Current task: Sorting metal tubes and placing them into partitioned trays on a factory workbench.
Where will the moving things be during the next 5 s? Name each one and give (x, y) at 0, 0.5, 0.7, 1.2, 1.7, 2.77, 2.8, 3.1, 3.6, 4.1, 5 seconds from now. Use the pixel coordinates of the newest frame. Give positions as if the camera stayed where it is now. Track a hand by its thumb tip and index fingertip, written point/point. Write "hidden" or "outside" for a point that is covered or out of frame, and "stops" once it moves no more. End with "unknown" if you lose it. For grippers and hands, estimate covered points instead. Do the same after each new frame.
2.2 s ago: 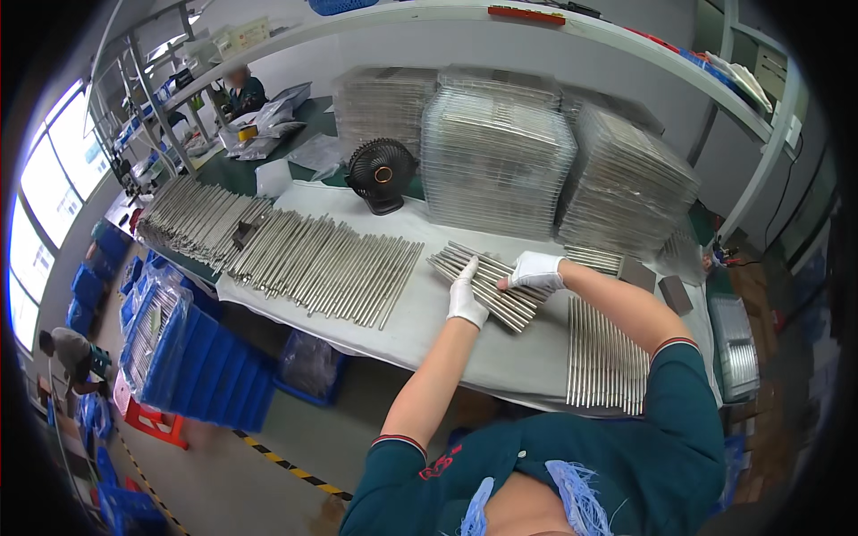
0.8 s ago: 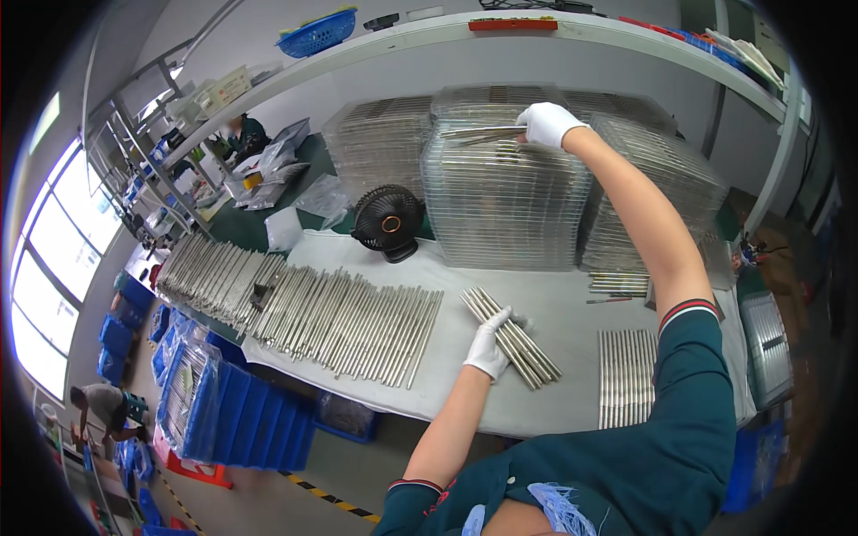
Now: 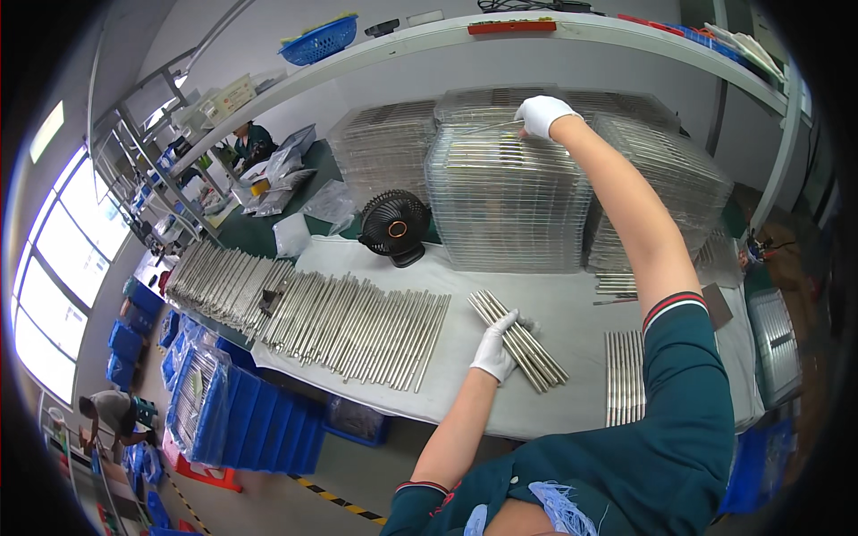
bundle of metal tubes: (517, 342) (517, 340) (516, 337) (515, 337) (515, 336) (513, 336) (514, 334) (508, 337) (503, 340) stops
few metal tubes: hidden hidden hidden (500, 271) (496, 120) hidden hidden hidden hidden hidden hidden
left hand: (514, 310)/(516, 318) (513, 311)/(514, 316) (507, 307)/(511, 313) (499, 305)/(506, 301) (507, 305)/(507, 311) (506, 304)/(506, 311) (506, 304)/(506, 310) (495, 305)/(495, 309) (489, 306)/(492, 313) stops
right hand: (522, 134)/(520, 121) (496, 240)/(515, 250) (525, 355)/(549, 339) (537, 281)/(546, 277) (520, 125)/(521, 116) (469, 186)/(471, 147) (470, 185)/(473, 147) (453, 270)/(433, 231) (772, 333)/(783, 319) (771, 403)/(775, 400) (775, 393)/(780, 398)

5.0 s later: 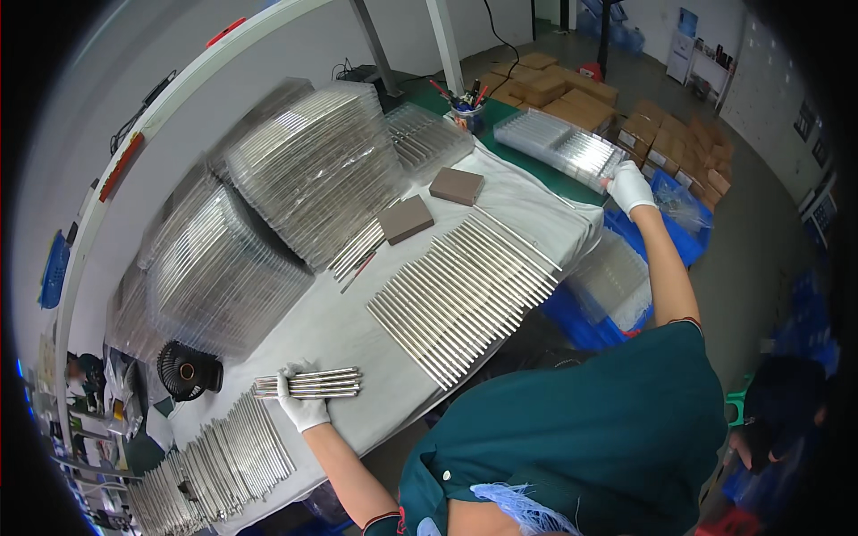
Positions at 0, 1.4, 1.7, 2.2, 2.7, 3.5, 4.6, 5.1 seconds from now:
bundle of metal tubes: (310, 385) (319, 374) (310, 373) (317, 372) (316, 373) (312, 369) (330, 375) (314, 373)
clear plastic tray: (562, 145) (296, 376) (312, 390) (110, 326) (166, 254) (178, 251) stops
handful of metal tubes: hidden hidden hidden hidden hidden hidden (282, 394) (165, 256)
left hand: (279, 372)/(282, 375) (289, 364)/(294, 359) (290, 363)/(294, 358) (293, 358)/(299, 361) (291, 358)/(298, 363) (284, 355)/(292, 343) (302, 358)/(294, 348) (279, 363)/(278, 349)
right hand: (603, 182)/(615, 179) (330, 269)/(333, 271) (376, 400)/(344, 388) (171, 292)/(163, 285) (198, 264)/(190, 259) (311, 378)/(318, 378) (273, 348)/(271, 347) (190, 239)/(193, 221)

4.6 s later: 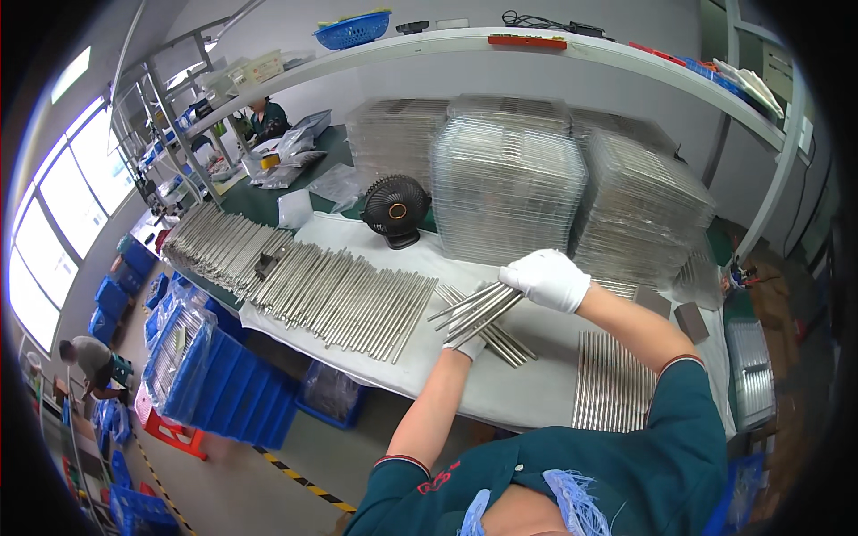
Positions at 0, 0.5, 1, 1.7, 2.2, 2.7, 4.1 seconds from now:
handful of metal tubes: (479, 311) (506, 131) (496, 137) (496, 130) (505, 129) hidden hidden
left hand: (492, 302)/(495, 290) (480, 287)/(487, 278) stops
right hand: (517, 279)/(515, 277) (540, 147)/(550, 139) (530, 147)/(538, 138) (523, 142)/(531, 133) (527, 139)/(531, 129) (508, 117)/(516, 109) (542, 127)/(542, 122)

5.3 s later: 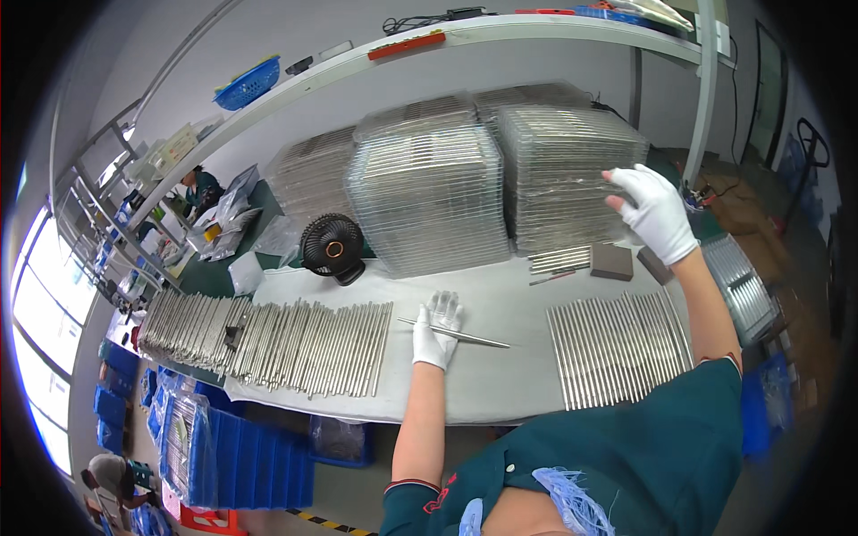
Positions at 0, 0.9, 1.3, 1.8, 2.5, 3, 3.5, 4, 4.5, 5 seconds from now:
bundle of metal tubes: (454, 334) (438, 337) (447, 334) (452, 335) (456, 334) (458, 332) (432, 332) (373, 185) (365, 180) (363, 180)
clear plastic tray: (740, 285) (740, 286) (763, 262) (507, 287) (421, 318) (420, 141) (422, 142) (422, 142) (428, 139) (429, 140)
left hand: (422, 303)/(439, 291) (398, 305)/(413, 293) (402, 303)/(420, 291) (413, 305)/(430, 293) (418, 308)/(433, 294) (420, 308)/(435, 294) (390, 296)/(412, 284) (416, 147)/(400, 148) (410, 154)/(403, 148) (414, 154)/(404, 156)
right hand: (622, 199)/(620, 177) (746, 335)/(748, 334) (790, 289)/(784, 297) (635, 259)/(621, 257) (496, 338)/(491, 315) (450, 159)/(449, 142) (510, 129)/(507, 99) (555, 160)/(551, 119) (539, 159)/(540, 127) unknown

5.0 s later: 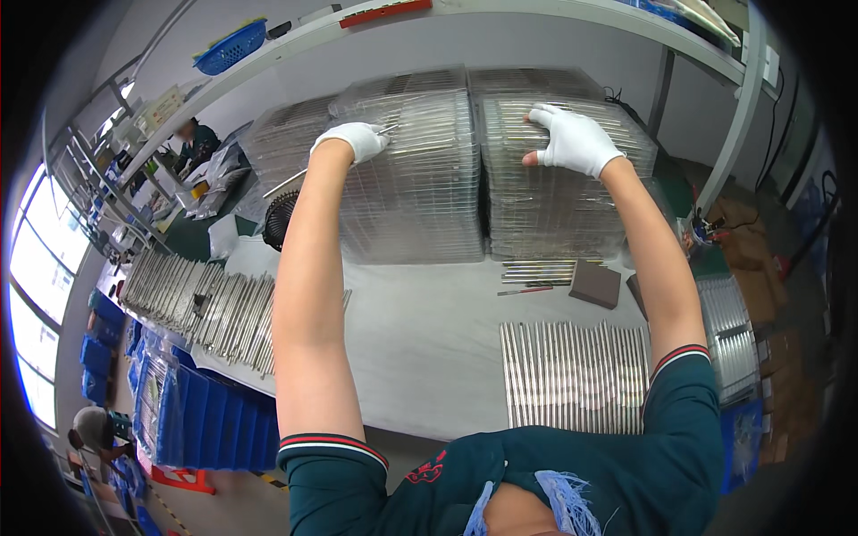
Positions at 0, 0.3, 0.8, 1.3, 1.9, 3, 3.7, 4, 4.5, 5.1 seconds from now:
bundle of metal tubes: (328, 161) (327, 160) (326, 160) (302, 196) (362, 207) hidden hidden hidden hidden hidden
clear plastic tray: (409, 121) (408, 118) (405, 118) (392, 128) stops
bundle of metal tubes: (547, 377) (547, 377) (547, 377) (547, 377) (547, 377) (543, 381) (506, 387) (501, 388) (503, 398) (501, 407)
left hand: (385, 137)/(378, 137) (387, 136)/(377, 136) (390, 138)/(378, 139) (344, 143)/(335, 144) (336, 297)/(374, 272) (530, 394)/(532, 356) (492, 423)/(490, 384) (488, 362)/(486, 330) (494, 344)/(493, 328) (452, 429)/(465, 399)

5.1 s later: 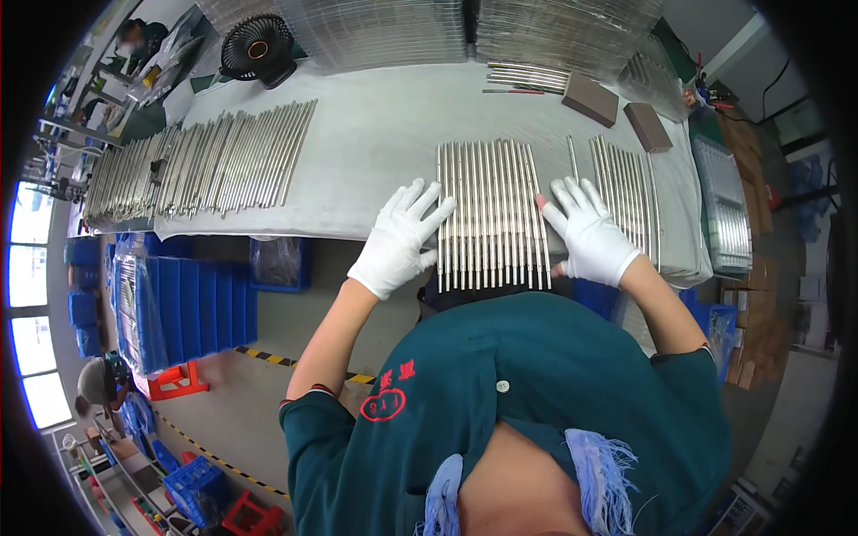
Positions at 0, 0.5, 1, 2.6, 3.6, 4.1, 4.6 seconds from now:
bundle of metal tubes: (491, 214) (506, 196) (453, 91) (480, 186) (441, 140) (459, 180) (464, 181)
left hand: (435, 241)/(450, 202) (528, 211)/(547, 190) (484, 79)/(476, 60) (497, 189)/(501, 144) (476, 154)/(469, 131) (480, 198)/(479, 162) (484, 206)/(490, 165)
right hand: (556, 265)/(543, 196) (514, 216)/(511, 144) (445, 137)/(441, 111) (453, 159)/(438, 157) (435, 195)/(412, 161) (444, 212)/(427, 187) (463, 208)/(440, 176)

